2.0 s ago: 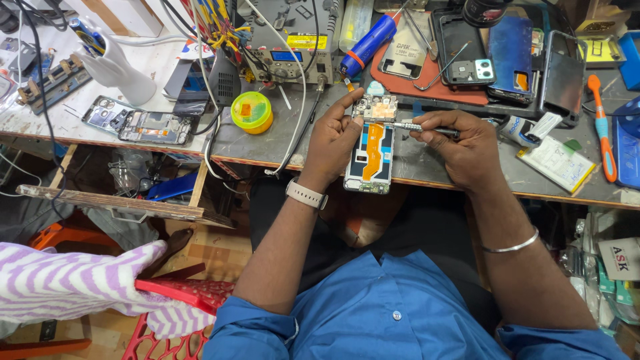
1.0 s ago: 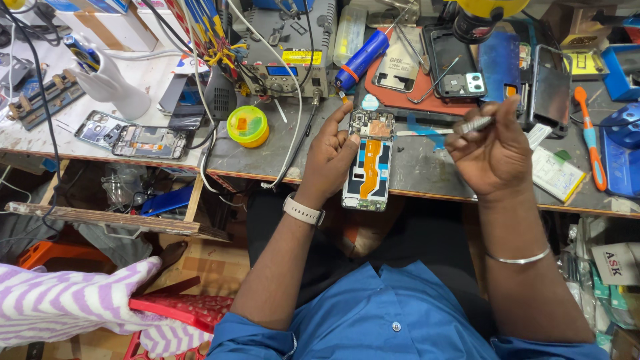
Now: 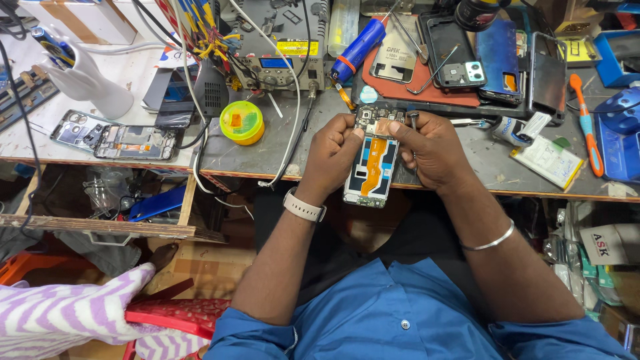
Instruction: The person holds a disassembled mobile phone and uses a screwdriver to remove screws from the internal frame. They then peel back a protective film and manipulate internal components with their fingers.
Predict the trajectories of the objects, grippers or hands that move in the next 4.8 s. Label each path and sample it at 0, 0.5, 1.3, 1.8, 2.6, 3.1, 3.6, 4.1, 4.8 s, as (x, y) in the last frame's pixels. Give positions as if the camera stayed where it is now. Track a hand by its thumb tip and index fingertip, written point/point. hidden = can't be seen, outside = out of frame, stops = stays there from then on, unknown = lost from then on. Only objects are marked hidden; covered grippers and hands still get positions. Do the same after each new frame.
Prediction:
right hand: (393, 125)/(391, 131) (393, 132)/(390, 136) (388, 139)/(389, 144) (389, 138)/(389, 142) (390, 140)/(388, 143) (390, 138)/(392, 145) (390, 141)/(389, 146) (390, 141)/(386, 144) (387, 143)/(390, 150)

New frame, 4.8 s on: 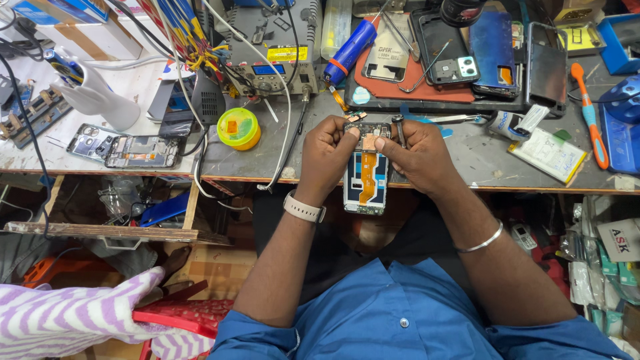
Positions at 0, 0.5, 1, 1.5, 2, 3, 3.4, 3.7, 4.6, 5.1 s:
slim metal screwdriver: (400, 133) (400, 130) (412, 130) (413, 130) (413, 130) (404, 130) (418, 132) (409, 130) (402, 123) (404, 122)
left hand: (356, 132)/(355, 135) (364, 140)/(356, 123) (358, 139)/(351, 123) (360, 137)/(352, 123) (360, 137)/(352, 125) (363, 143)/(357, 126) (361, 141)/(358, 124) (361, 140)/(352, 127) stops
right hand: (377, 143)/(381, 149) (384, 134)/(381, 142) (388, 141)/(387, 128) (384, 143)/(385, 129) (384, 144)/(385, 130) (388, 143)/(389, 132) (388, 144)/(391, 139) (380, 138)/(386, 139) (382, 134)/(392, 137) (385, 135)/(392, 144)

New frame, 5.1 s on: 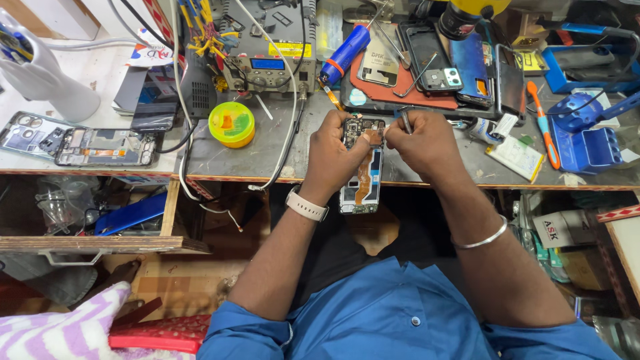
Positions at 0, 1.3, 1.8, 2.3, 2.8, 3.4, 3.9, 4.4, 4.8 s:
right hand: (388, 134)/(394, 143) (392, 137)/(389, 134) (388, 133)/(388, 134) (386, 133)/(385, 133) (386, 136)/(388, 138) (384, 138)/(386, 139) (385, 136)/(386, 141) (387, 138)/(385, 137) (386, 135)/(385, 134)

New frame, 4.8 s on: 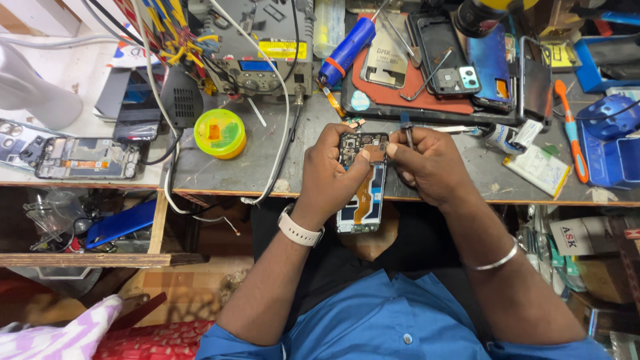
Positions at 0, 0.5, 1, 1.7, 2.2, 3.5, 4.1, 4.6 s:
slim metal screwdriver: (409, 139) (411, 143) (406, 139) (412, 149) (406, 151) (391, 149) (400, 147) (398, 146)
right hand: (390, 149)/(390, 147) (388, 153)/(386, 153) (385, 154)/(389, 156) (388, 163)/(384, 158) (386, 165)/(386, 161) (369, 155)/(392, 167) (372, 155)/(377, 164) (373, 157)/(381, 166)

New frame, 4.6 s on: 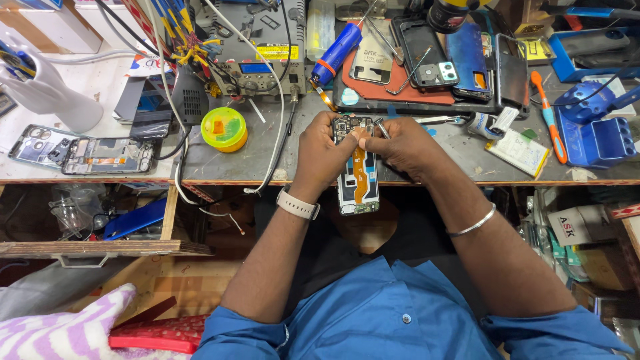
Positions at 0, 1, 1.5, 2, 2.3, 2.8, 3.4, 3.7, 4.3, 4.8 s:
slim metal screwdriver: (384, 131) (382, 128) (386, 129) (499, 102) (414, 140) (376, 141) (372, 135) (377, 141) (371, 132) (364, 150)
left hand: (357, 133)/(345, 123) (357, 128)/(345, 122) (351, 129)/(344, 118) (344, 124)/(339, 113) (348, 125)/(342, 113) stops
right hand: (362, 142)/(370, 151) (362, 134)/(375, 150) (369, 130)/(373, 144) (487, 99)/(479, 95) (402, 153)/(407, 141) (370, 153)/(370, 134) (369, 148)/(367, 137) (369, 149)/(370, 137) (371, 147)/(370, 139) (377, 150)/(371, 149)

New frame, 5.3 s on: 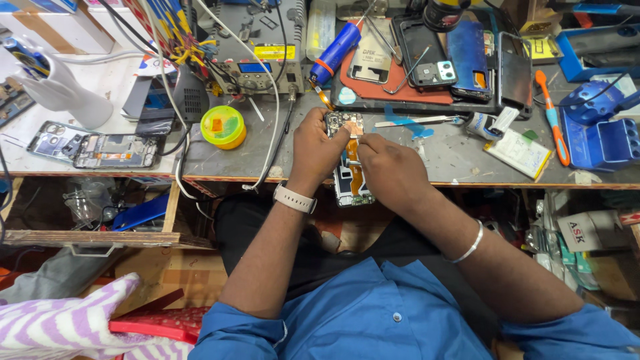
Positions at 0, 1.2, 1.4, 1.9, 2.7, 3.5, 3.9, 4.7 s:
slim metal screwdriver: (357, 165) (432, 147) (431, 138) (370, 98) (368, 102) (363, 102) (362, 104) (370, 111)
blue protective film: (353, 163) (399, 150) (399, 145) (394, 156) stops
left hand: (347, 126)/(337, 119) (348, 125)/(339, 115) (345, 125)/(336, 115) (348, 126)/(340, 116) (347, 128)/(339, 118) (334, 119)/(340, 119) stops
right hand: (368, 160)/(366, 157) (429, 151)/(429, 128) (433, 143)/(428, 124) (351, 108)/(363, 118) (352, 111)/(365, 123) (352, 117)/(354, 121) (351, 118)/(357, 120) (348, 130)/(353, 125)

